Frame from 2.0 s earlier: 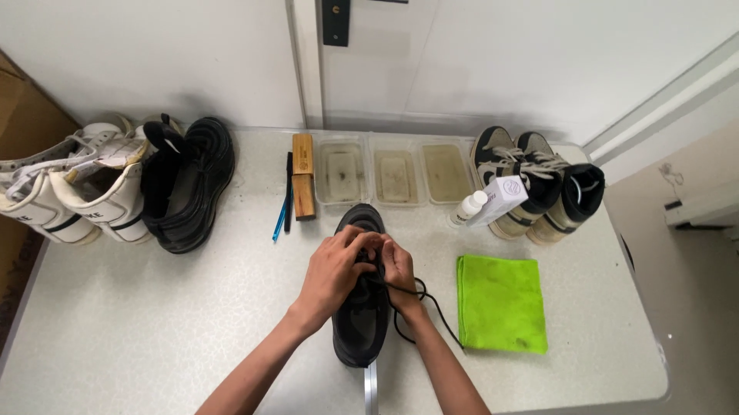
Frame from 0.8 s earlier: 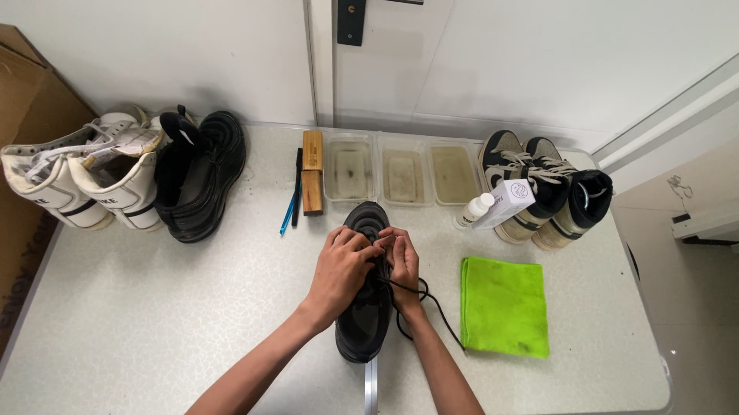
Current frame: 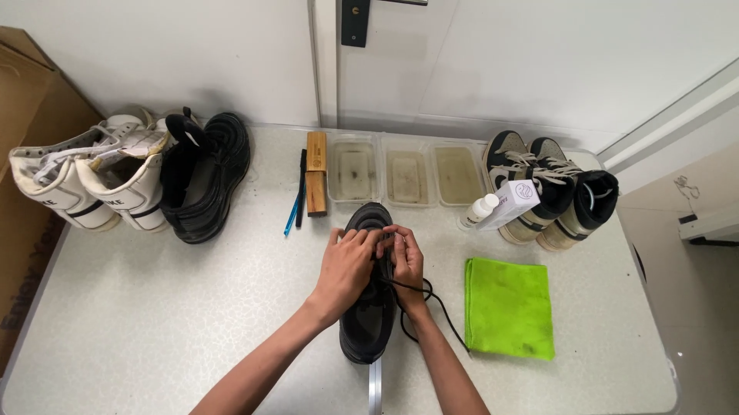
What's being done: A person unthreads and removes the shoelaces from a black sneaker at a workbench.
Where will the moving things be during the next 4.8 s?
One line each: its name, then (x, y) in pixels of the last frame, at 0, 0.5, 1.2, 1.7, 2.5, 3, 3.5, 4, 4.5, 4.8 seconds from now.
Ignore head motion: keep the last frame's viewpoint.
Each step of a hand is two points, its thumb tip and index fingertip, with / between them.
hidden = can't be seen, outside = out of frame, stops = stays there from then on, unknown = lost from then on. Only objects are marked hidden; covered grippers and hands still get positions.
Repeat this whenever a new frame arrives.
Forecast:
black shoelace: (417, 294) (408, 290) (417, 292) (355, 252) (384, 268) (384, 268) (397, 292) (400, 292) (407, 302) (402, 284)
left hand: (368, 260)/(378, 239) (355, 240)/(349, 197) (377, 264)/(389, 224) (300, 218)/(297, 188) (376, 256)/(377, 223) (356, 251)/(351, 210) (361, 271)/(363, 222) (352, 267)/(363, 234) stops
right hand: (400, 235)/(385, 228) (399, 236)/(382, 232) (398, 234)/(380, 230) (401, 234)/(382, 232) (399, 237)/(380, 232) (393, 242)/(379, 228) (371, 248)/(372, 248) (397, 239)/(392, 242) (360, 250)/(358, 251) (426, 217)/(421, 208)

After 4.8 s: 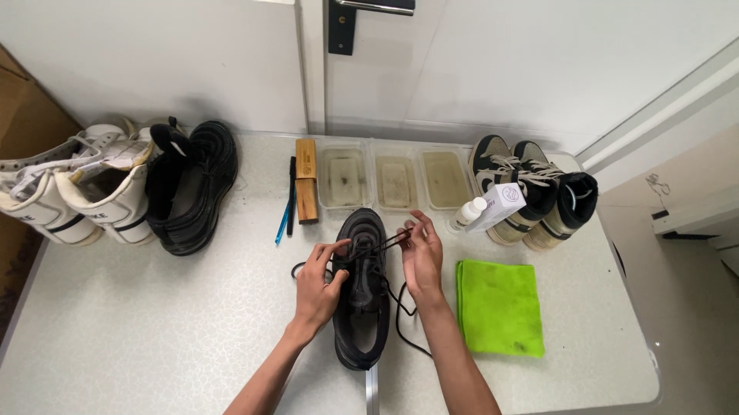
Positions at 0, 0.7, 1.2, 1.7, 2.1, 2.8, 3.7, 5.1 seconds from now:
black shoelace: (395, 288) (393, 295) (397, 280) (394, 294) (402, 269) (404, 273) (400, 298) (396, 284)
left hand: (344, 274)/(351, 242) (344, 272)/(352, 244) (344, 274)/(353, 245) (343, 273)/(352, 246) (344, 272)/(353, 251) (342, 272)/(361, 256) (360, 279)/(351, 265) (343, 239)/(344, 243)
right hand: (417, 222)/(411, 213) (380, 228)/(378, 234) (411, 231)/(413, 225) (370, 247)/(371, 245) (450, 230)/(450, 230) (414, 246)/(418, 237) (373, 267)/(364, 246) (392, 236)/(371, 250)

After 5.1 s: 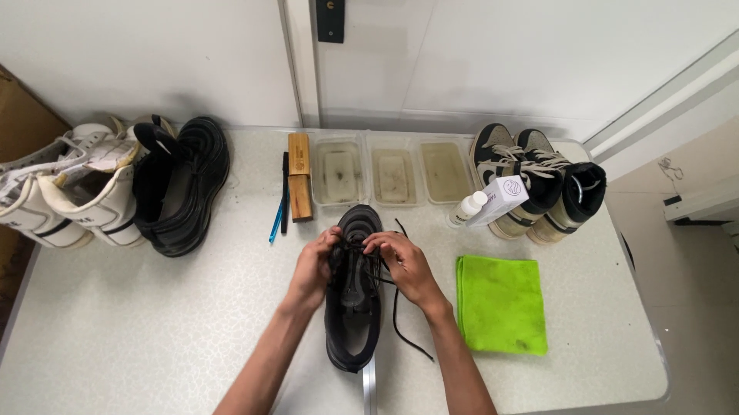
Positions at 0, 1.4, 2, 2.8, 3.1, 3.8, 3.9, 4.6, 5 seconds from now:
black shoelace: (391, 285) (372, 262) (380, 295) (386, 270) (380, 272) (334, 253) (397, 245) (400, 240) (355, 248)
left hand: (337, 239)/(338, 244) (276, 201)/(280, 226) (366, 250)/(360, 242) (357, 250)/(350, 257) (358, 252)/(351, 259) (308, 239)/(291, 232) (345, 248)/(335, 225) (338, 251)/(335, 257) (347, 252)/(337, 255)
right hand: (384, 236)/(365, 251) (389, 236)/(361, 250) (391, 237)/(365, 248) (367, 278)/(351, 254) (363, 282)/(349, 253) (358, 286)/(347, 235) (352, 285)/(343, 234) (357, 271)/(347, 245) (352, 276)/(355, 252)

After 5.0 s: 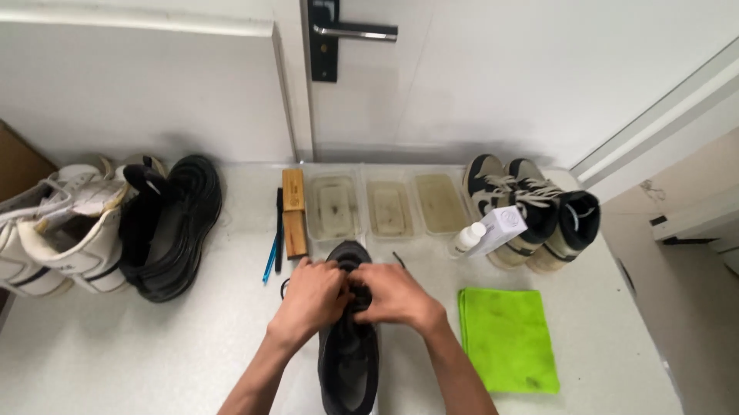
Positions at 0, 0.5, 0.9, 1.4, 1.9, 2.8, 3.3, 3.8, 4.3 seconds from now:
black shoelace: (356, 286) (333, 286) (336, 281) (337, 275) (341, 273) (334, 293) (331, 295) (378, 299) (339, 275)
left hand: (347, 289)/(337, 293) (328, 266)/(313, 264) (326, 250)/(308, 251) (322, 239)/(308, 244) (325, 235)/(309, 242) (338, 313)/(328, 235) (330, 319)/(332, 236) (328, 318)/(340, 244) (331, 316)/(343, 254)
right hand: (354, 317)/(356, 290) (344, 307)/(348, 284) (343, 295)/(346, 283) (351, 306)/(344, 277) (352, 288)/(351, 278) (343, 276)/(345, 275) (344, 291)/(345, 283) (360, 267)/(350, 261) (348, 289)/(343, 278)

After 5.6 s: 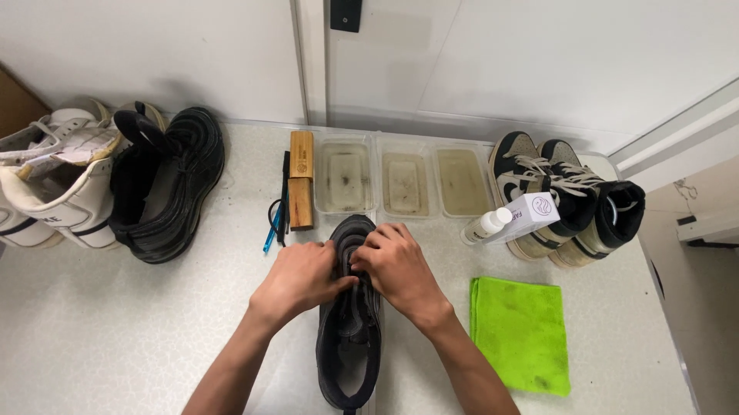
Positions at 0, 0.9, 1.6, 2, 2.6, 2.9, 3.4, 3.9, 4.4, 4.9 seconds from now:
black shoelace: (277, 225) (255, 277) (257, 276) (397, 263) (412, 245) (412, 247) (360, 264) (357, 267) (398, 267) (401, 235)
left hand: (355, 281)/(329, 270) (346, 279)/(326, 267) (352, 277)/(355, 243) (341, 287)/(345, 249) (345, 275)/(348, 242) (345, 276)/(351, 244) (351, 275)/(356, 245) (339, 279)/(334, 238) (342, 282)/(338, 238) (344, 294)/(344, 239)
right hand: (354, 262)/(361, 265) (357, 268)/(347, 253) (367, 250)/(363, 252) (421, 218)/(421, 220) (349, 264)/(348, 265) (351, 262)/(352, 265) (360, 263)/(360, 258) (355, 254)/(346, 257) (457, 237)/(435, 231) (356, 262)/(357, 265)

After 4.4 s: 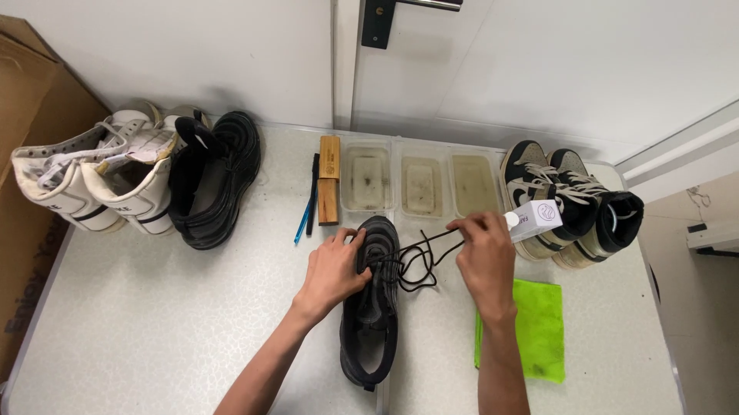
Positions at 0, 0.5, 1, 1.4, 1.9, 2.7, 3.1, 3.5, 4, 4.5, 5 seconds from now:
black shoelace: (416, 261) (419, 233) (419, 268) (415, 331) (397, 263) (399, 262) (396, 262) stops
left hand: (365, 271)/(363, 232) (367, 281)/(368, 233) (373, 269)/(381, 239) (379, 262)/(370, 259) (377, 243)/(370, 256) (352, 222)/(357, 213) (391, 259)/(390, 250) (362, 224)/(364, 215) (385, 257)/(378, 247) (330, 210)/(335, 207) (376, 264)/(371, 257)
right hand: (469, 237)/(450, 231) (378, 254)/(379, 256) (438, 281)/(433, 270) (373, 288)/(379, 248) (381, 275)/(381, 241) (381, 275)/(382, 235) (382, 275)/(416, 199) (385, 275)/(411, 201) (383, 274)/(407, 201) (382, 275)/(398, 207) (382, 277)/(398, 208)

